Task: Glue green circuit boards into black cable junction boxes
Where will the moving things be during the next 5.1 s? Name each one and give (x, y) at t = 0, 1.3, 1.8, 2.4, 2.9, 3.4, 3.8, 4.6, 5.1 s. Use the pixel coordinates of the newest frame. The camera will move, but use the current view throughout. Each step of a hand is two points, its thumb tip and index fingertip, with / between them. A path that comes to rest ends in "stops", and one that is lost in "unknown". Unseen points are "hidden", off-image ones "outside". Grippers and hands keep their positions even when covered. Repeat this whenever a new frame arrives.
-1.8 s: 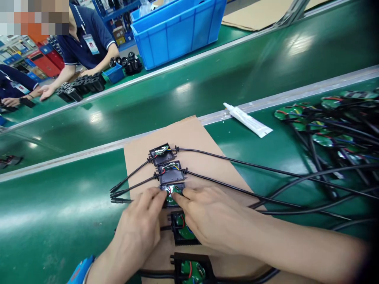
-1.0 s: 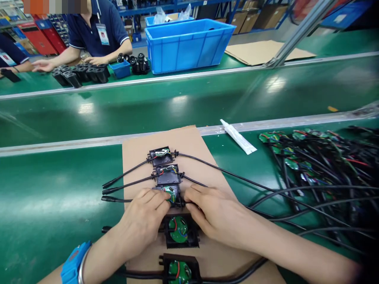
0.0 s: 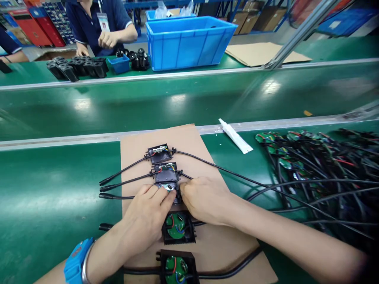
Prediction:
black junction box with board and cables: (169, 193) (169, 202) stops
left hand: (158, 209)/(176, 193) (146, 174)/(153, 172) (149, 174)/(151, 173) (145, 184)/(148, 184) (143, 196)/(157, 177) (164, 186)/(168, 186) (159, 187)/(165, 190) (158, 191)/(174, 178) (157, 189)/(174, 177)
right hand: (188, 194)/(189, 200) (183, 179)/(179, 179) (177, 178)/(169, 173) (177, 188)/(170, 185) (176, 189)/(171, 187) (186, 186)/(185, 188) (180, 169)/(186, 186) (183, 174)/(187, 179) (184, 171)/(179, 175)

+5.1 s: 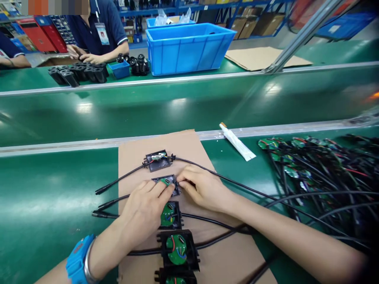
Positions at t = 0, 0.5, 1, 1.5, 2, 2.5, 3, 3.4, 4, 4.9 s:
black junction box with board and cables: (158, 161) (158, 161) (158, 160) (159, 162) (157, 161) (157, 167) (158, 169) stops
left hand: (155, 199)/(173, 186) (156, 201)/(173, 185) (139, 168)/(139, 166) (143, 163)/(145, 166) (143, 164)/(145, 165) (139, 169)/(144, 171) (137, 172)/(146, 168) (151, 175)/(157, 171) (150, 180)/(158, 179) (149, 181)/(166, 167)
right hand: (183, 180)/(178, 184) (184, 183)/(181, 191) (178, 160)/(177, 157) (176, 162)/(175, 163) (170, 167)/(164, 168) (170, 178)/(166, 177) (170, 178)/(167, 179) (179, 179)/(168, 169) (174, 168)/(176, 173) (174, 165)/(170, 167)

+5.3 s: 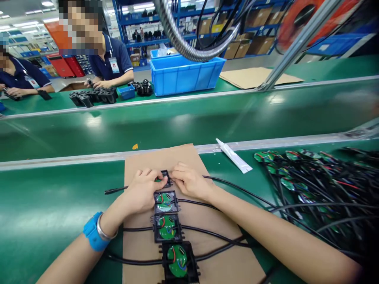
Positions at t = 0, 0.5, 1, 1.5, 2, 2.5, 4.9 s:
black junction box with board and cables: (163, 179) (154, 180) (154, 182) (156, 181) (156, 181) (156, 181) hidden
black junction box with board and cables: (165, 202) (165, 202) (165, 202) (156, 203) (163, 206) (163, 206) hidden
black junction box with board and cables: (179, 261) (179, 261) (179, 261) (179, 261) (168, 255) (185, 235) hidden
black junction box with board and cables: hidden outside outside outside outside (157, 270) hidden
left hand: (153, 190)/(169, 182) (143, 181)/(145, 182) (144, 186)/(147, 185) (146, 211)/(150, 209) outside/(159, 270) (125, 251)/(129, 252) outside
right hand: (174, 176)/(171, 182) (152, 189)/(150, 182) (150, 193)/(151, 188) (155, 225)/(156, 209) outside/(163, 267) (226, 270)/(193, 231) outside

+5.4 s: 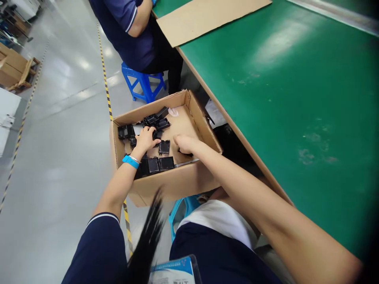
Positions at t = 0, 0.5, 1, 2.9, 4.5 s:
left hand: (160, 140)/(156, 132) (166, 143)/(166, 135) (169, 142)/(169, 130) unknown
right hand: (175, 146)/(176, 140) (168, 139)/(164, 132) (188, 139)/(187, 134) unknown

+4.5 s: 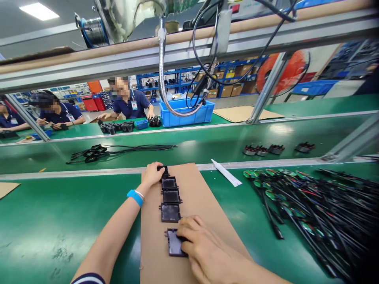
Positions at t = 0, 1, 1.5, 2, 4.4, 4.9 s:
black plastic box shell: (163, 171) (164, 186) (171, 187) (179, 189) (173, 185) (173, 185)
black plastic box shell: (177, 242) hidden hidden hidden (174, 266) (174, 266)
bunch of green circuit boards with cables: hidden hidden hidden outside (131, 166) (96, 206)
left hand: (163, 167)/(161, 164) (169, 184)/(172, 181) unknown

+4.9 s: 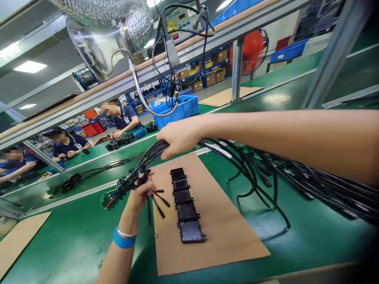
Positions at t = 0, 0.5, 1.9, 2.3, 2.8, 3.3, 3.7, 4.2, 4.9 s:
bunch of green circuit boards with cables: (121, 189) (188, 220) (180, 210) (180, 210) (180, 210) (180, 210) (180, 210) (180, 210) (182, 217)
round green circuit board with cables: hidden hidden (187, 207) (187, 207) (187, 207) (183, 186) (175, 188) (176, 188) (180, 183)
left hand: (151, 184)/(152, 174) (163, 199)/(166, 204) (161, 176)/(164, 178) (163, 179)/(165, 182) (170, 206)/(172, 207) (168, 189)/(170, 193) (166, 194)/(167, 187) (163, 192)/(166, 192) (180, 233)/(176, 223)

